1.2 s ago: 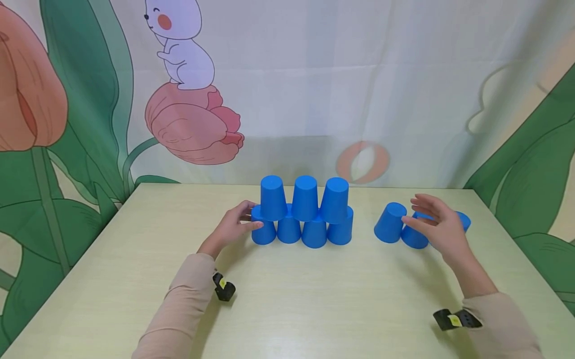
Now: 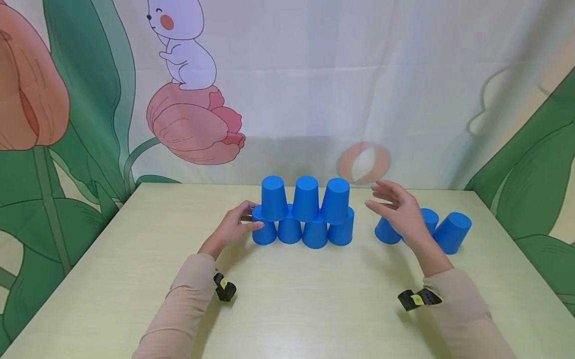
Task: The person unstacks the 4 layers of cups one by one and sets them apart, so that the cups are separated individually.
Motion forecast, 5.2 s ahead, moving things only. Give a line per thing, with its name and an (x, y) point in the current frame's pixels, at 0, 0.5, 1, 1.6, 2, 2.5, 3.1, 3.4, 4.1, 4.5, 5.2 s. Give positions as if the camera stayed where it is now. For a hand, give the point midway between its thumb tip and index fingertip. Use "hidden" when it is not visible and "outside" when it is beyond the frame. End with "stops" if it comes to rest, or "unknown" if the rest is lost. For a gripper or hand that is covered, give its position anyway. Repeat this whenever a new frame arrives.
blue plastic cup: (336, 201) (336, 201) (336, 200) (338, 201) (345, 203) (355, 208) (371, 216) (379, 219) (399, 226) (418, 230) (446, 235)
right hand: (366, 189) (350, 189) (335, 185) (336, 186) (342, 189) (352, 193) (367, 201) (376, 204) (398, 209) (416, 215) (443, 218)

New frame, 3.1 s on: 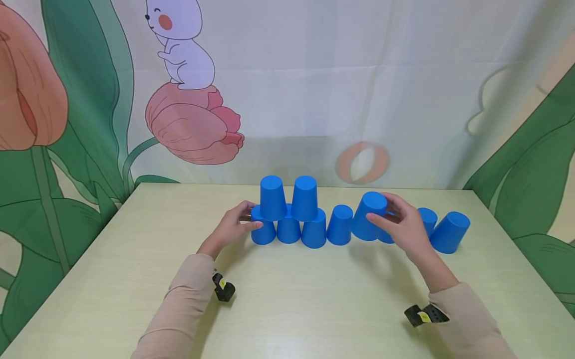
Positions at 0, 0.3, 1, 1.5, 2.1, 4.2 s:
blue plastic cup: (369, 215) (377, 219) (398, 225) (416, 230) (445, 234) hidden
right hand: (366, 200) (375, 204) (397, 209) (415, 214) (442, 217) unknown

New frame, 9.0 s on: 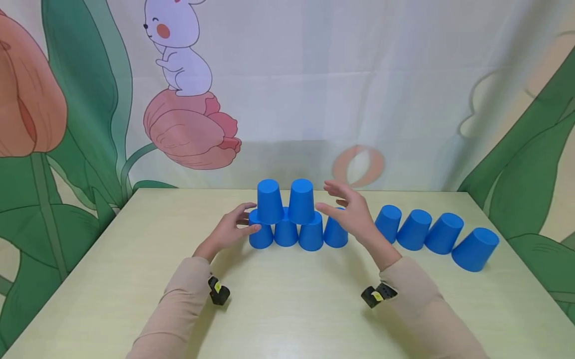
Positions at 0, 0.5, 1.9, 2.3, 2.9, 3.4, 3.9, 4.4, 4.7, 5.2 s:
blue plastic cup: (302, 201) (301, 202) (307, 203) (314, 208) (327, 216) (342, 223) (362, 229) (374, 235) (381, 239) (396, 244)
right hand: (318, 190) (307, 188) (307, 191) (313, 195) (327, 203) (342, 209) (359, 215) (373, 220) (380, 224) (393, 226)

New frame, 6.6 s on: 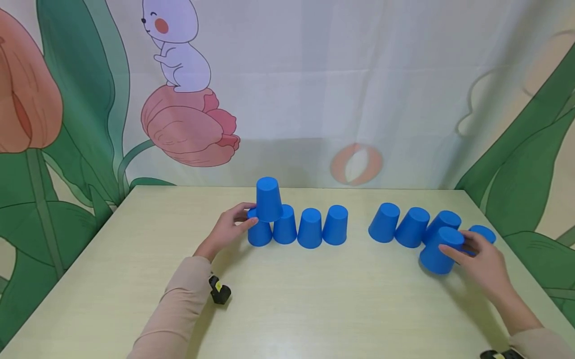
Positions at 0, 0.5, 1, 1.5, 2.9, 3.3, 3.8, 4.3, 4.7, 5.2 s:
right hand: (439, 233) (446, 235) (447, 236) (445, 223) (401, 209) (389, 206) (369, 201) (351, 194) (334, 191) (317, 191)

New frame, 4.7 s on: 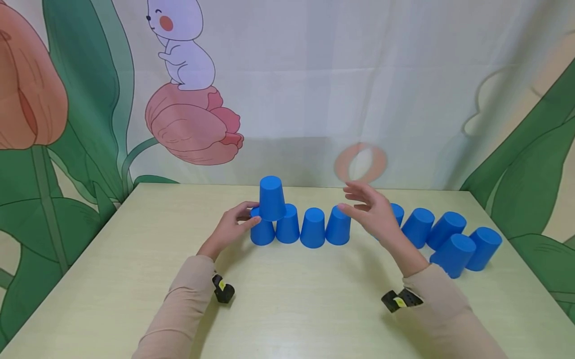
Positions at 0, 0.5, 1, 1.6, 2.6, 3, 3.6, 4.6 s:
blue plastic cup: (272, 198) (272, 198) (272, 198) (272, 198) (271, 198) (272, 198) (273, 200) (291, 206)
right hand: (338, 191) (320, 190) (309, 190) (298, 188) (274, 184) (269, 185) (270, 186) (289, 192)

